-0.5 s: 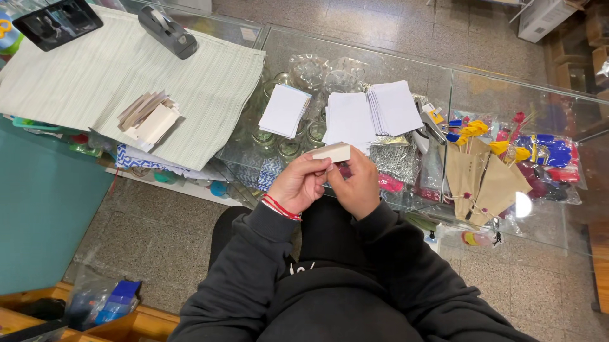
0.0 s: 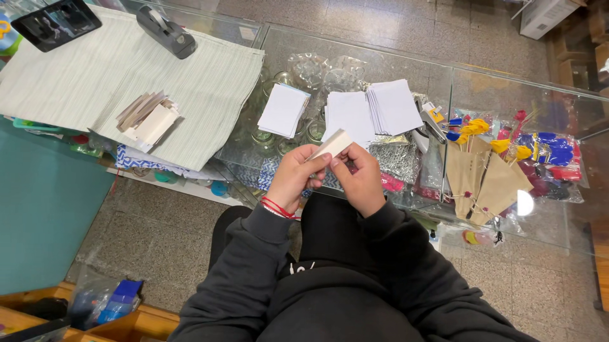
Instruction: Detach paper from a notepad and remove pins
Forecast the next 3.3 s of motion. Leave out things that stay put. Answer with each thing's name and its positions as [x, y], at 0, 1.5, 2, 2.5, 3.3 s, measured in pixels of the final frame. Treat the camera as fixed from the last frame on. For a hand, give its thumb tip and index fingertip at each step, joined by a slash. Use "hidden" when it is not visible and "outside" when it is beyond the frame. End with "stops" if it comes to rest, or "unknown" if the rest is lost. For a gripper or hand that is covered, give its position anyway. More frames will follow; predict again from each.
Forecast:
small white notepad: [332, 146] [327, 152] [331, 155] [337, 154] [319, 147]
right hand: [332, 160]/[329, 162] [334, 160]/[332, 166] [338, 159]/[336, 162] [339, 163]/[338, 166] [444, 163]/[445, 165]

